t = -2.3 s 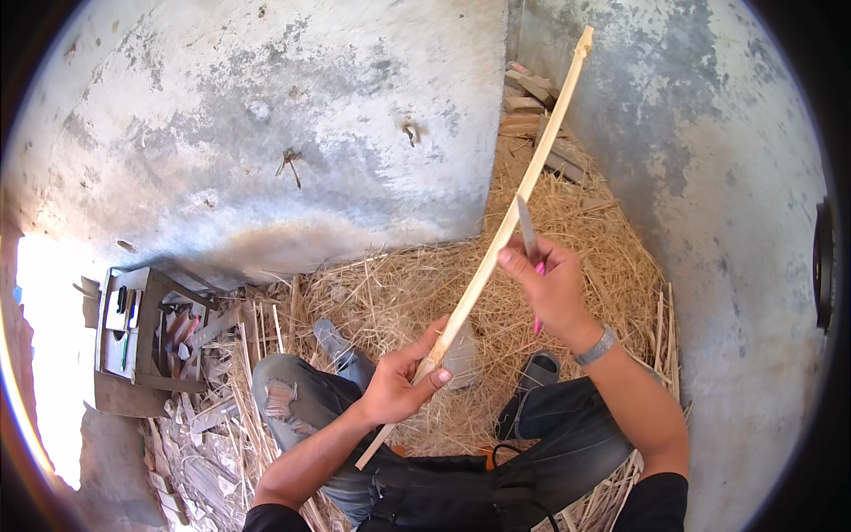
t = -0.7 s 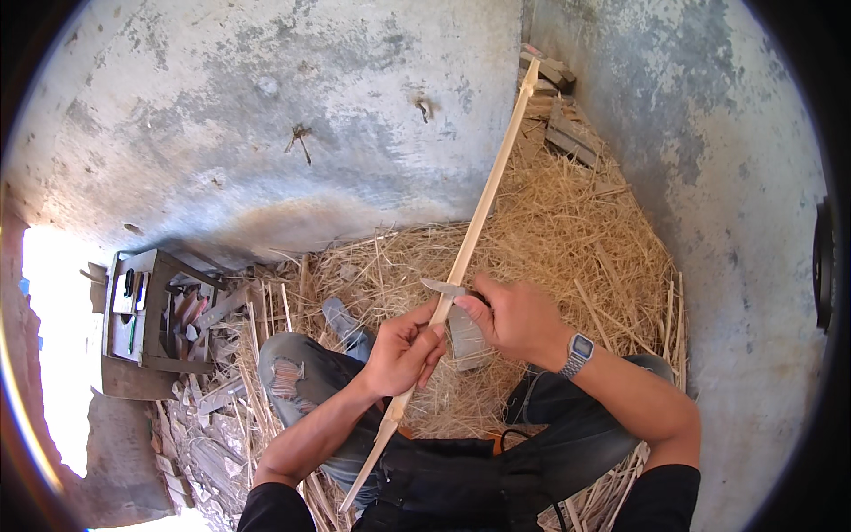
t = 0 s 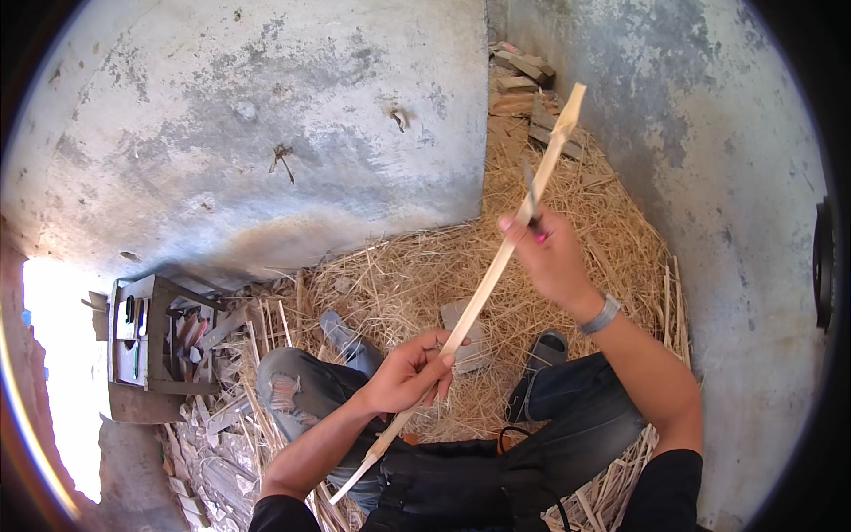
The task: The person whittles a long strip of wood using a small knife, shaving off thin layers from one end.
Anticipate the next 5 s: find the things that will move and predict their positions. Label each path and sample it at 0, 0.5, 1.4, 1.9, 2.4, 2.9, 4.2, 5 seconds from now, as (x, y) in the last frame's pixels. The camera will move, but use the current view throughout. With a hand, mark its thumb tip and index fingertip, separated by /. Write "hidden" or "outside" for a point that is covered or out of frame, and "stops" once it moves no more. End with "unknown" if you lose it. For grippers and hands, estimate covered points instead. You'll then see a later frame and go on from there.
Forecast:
long bamboo strip with knobby nodes: (481, 295) (431, 347) (433, 339) (418, 381) (410, 394) (403, 394) (401, 384) (402, 376)
small knife with pink handle: (536, 219) (459, 327) (554, 220) (508, 282) (491, 253) (483, 272) (480, 265) (494, 283)
left hand: (449, 356)/(467, 342) (435, 333)/(449, 308) (437, 344)/(440, 310) (452, 343)/(454, 308) (439, 344)/(446, 312) (433, 342)/(449, 319) (426, 331)/(449, 314) (424, 326)/(454, 318)
right hand: (504, 223)/(505, 231) (446, 337)/(473, 330) (524, 214)/(518, 220) (476, 280)/(485, 283) (492, 258)/(502, 268) (479, 276)/(486, 290) (479, 270)/(484, 288) (488, 262)/(509, 305)

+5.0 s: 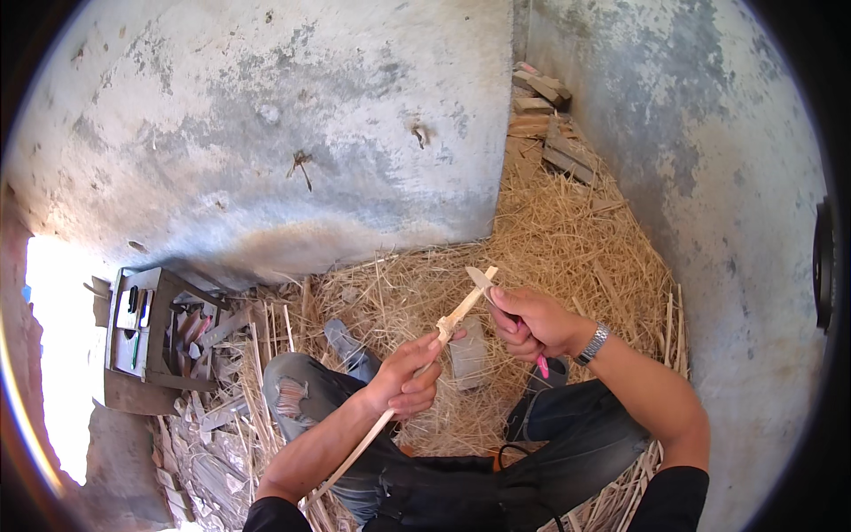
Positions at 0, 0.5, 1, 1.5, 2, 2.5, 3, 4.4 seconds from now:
long bamboo strip with knobby nodes: (407, 390) (401, 391) (414, 393) (409, 394) (409, 394) (415, 388) (408, 407) (448, 368)
small knife with pink handle: (503, 305) (511, 282) (495, 282) (505, 309) (505, 313) (519, 274) (482, 305) (546, 244)
left hand: (432, 342)/(461, 336) (427, 324)/(450, 310) (444, 337)/(464, 336) (437, 344)/(468, 336) (434, 341)/(466, 337) (449, 337)/(456, 312) (461, 297)/(466, 312) (465, 347)/(480, 337)
right hand: (498, 284)/(516, 326) (511, 267)/(507, 310) (493, 284)/(496, 301) (499, 286)/(515, 331) (496, 284)/(509, 332) (492, 282)/(486, 284) (458, 320)/(456, 326) (517, 236)/(513, 253)

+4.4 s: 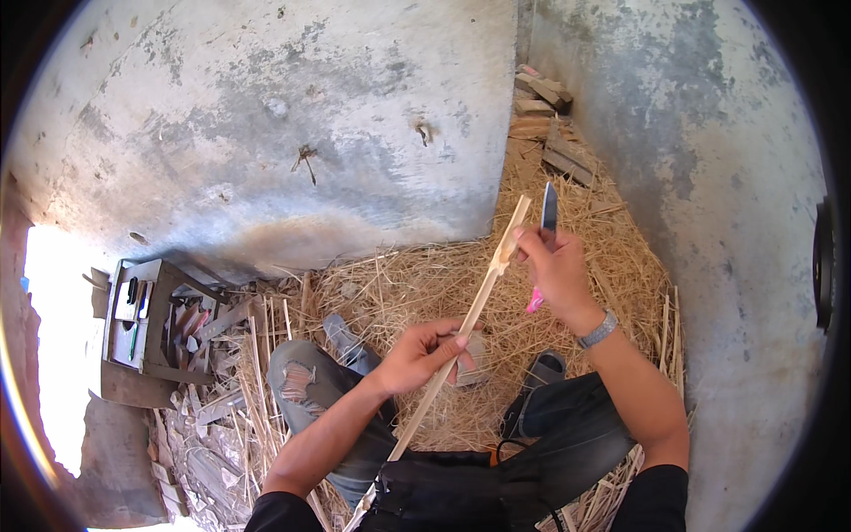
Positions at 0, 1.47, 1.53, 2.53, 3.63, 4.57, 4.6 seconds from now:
long bamboo strip with knobby nodes: (449, 359) (457, 346) (454, 346) (476, 293) (475, 303) (471, 295) (468, 299)
small knife with pink handle: (547, 239) (533, 254) (529, 259) (567, 216) (547, 197) (435, 332) (434, 334)
left hand: (466, 338)/(481, 329) (465, 347)/(482, 324) (462, 347)/(475, 323) (444, 342)/(456, 313) (442, 344)/(463, 315) (459, 338)/(465, 296) (457, 338)/(462, 297)
right hand: (518, 231)/(514, 248) (509, 257)/(498, 253) (500, 266)/(491, 262) (567, 212)/(560, 200) (547, 231)/(535, 188) (460, 324)/(437, 299) (453, 330)/(430, 308)

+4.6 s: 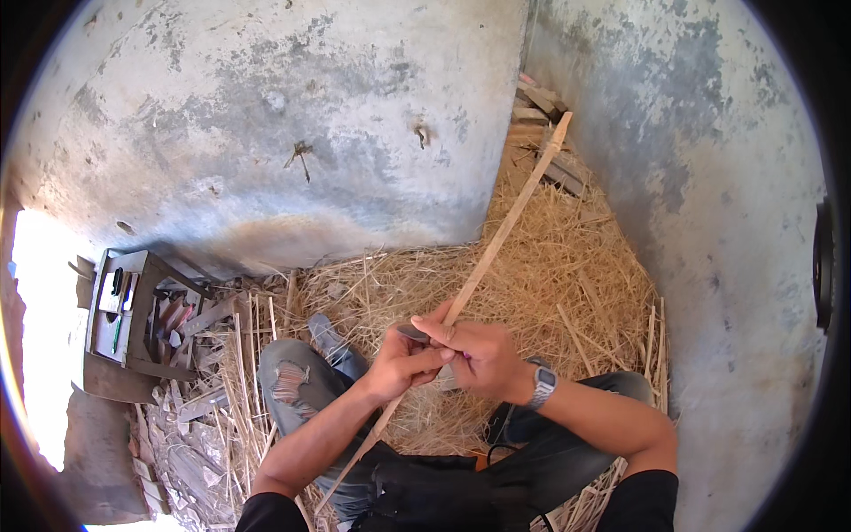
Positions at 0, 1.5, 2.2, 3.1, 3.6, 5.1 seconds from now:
long bamboo strip with knobby nodes: (459, 303) (483, 268) (484, 261) (480, 262) (490, 266) (512, 250)
small knife with pink handle: (425, 338) (491, 256) (521, 230) (509, 245) (490, 327) (509, 337)
left hand: (447, 342)/(452, 301) (435, 336)/(459, 325) (434, 334)/(458, 323) (431, 330)/(456, 320) (428, 338)/(454, 329) (440, 346)/(472, 339)
right hand: (444, 335)/(423, 312) (506, 270)/(494, 241) (525, 230)/(526, 227) (510, 247)/(509, 248) (474, 314)/(477, 331) (484, 322)/(480, 323)

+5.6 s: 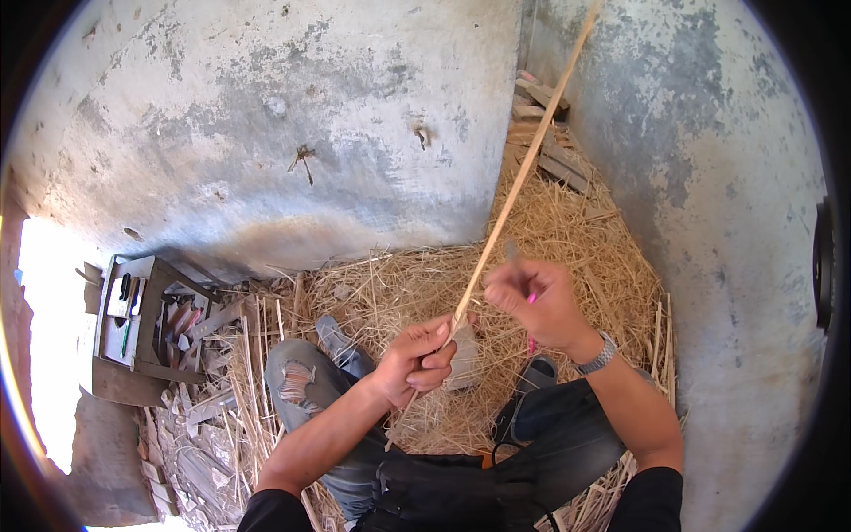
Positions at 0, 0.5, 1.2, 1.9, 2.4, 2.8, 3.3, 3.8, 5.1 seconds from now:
long bamboo strip with knobby nodes: (495, 237) (472, 258) (464, 275) (465, 261) (486, 254) (500, 254) (508, 257) (539, 319) hidden
small knife with pink handle: (524, 286) (477, 298) (474, 299) hidden hidden (505, 300) hidden hidden hidden
left hand: (444, 325)/(472, 319) (432, 319)/(462, 313) (436, 323)/(463, 317) (439, 311)/(464, 305) (455, 329)/(465, 307) (457, 337)/(456, 311) (460, 338)/(455, 313) (447, 351)/(448, 302) (263, 358)/(254, 340)
right hand: (492, 290)/(491, 287) (479, 306)/(492, 315) (477, 310)/(486, 312) (484, 280)/(486, 281) (479, 296)/(492, 267) (474, 301)/(484, 301) (475, 300)/(500, 313) (576, 291)/(584, 287) (659, 311)/(669, 292)

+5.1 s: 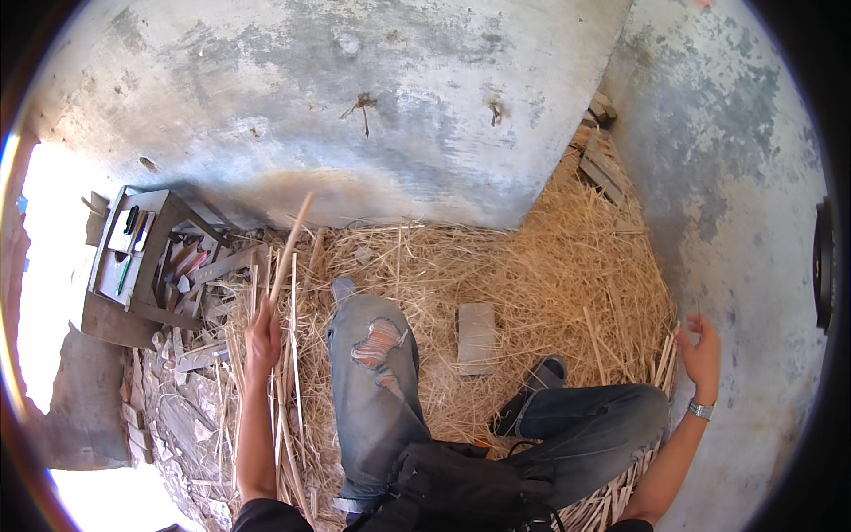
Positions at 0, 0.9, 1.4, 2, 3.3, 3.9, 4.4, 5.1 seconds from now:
small knife with pink handle: hidden (544, 299) (550, 282) (646, 236) (632, 239) (624, 262) (577, 341) (563, 288)
long pale bamboo strip: (275, 293) (480, 329) (468, 336) (458, 336) (492, 340) (490, 332) (459, 346) (439, 380)
left hand: (273, 316)/(266, 295) (492, 314)/(507, 302) (463, 345)/(479, 326) (458, 334)/(477, 323) (485, 336)/(510, 312) (485, 326)/(505, 312) (474, 306)/(488, 290) (480, 316)/(508, 306)
right hand: (681, 333)/(692, 317) (546, 312)/(549, 313) (550, 288)/(561, 301) (647, 241)/(633, 243) (624, 237)/(632, 212) (593, 258)/(605, 240) (543, 326)/(555, 314) (534, 285)/(530, 291)

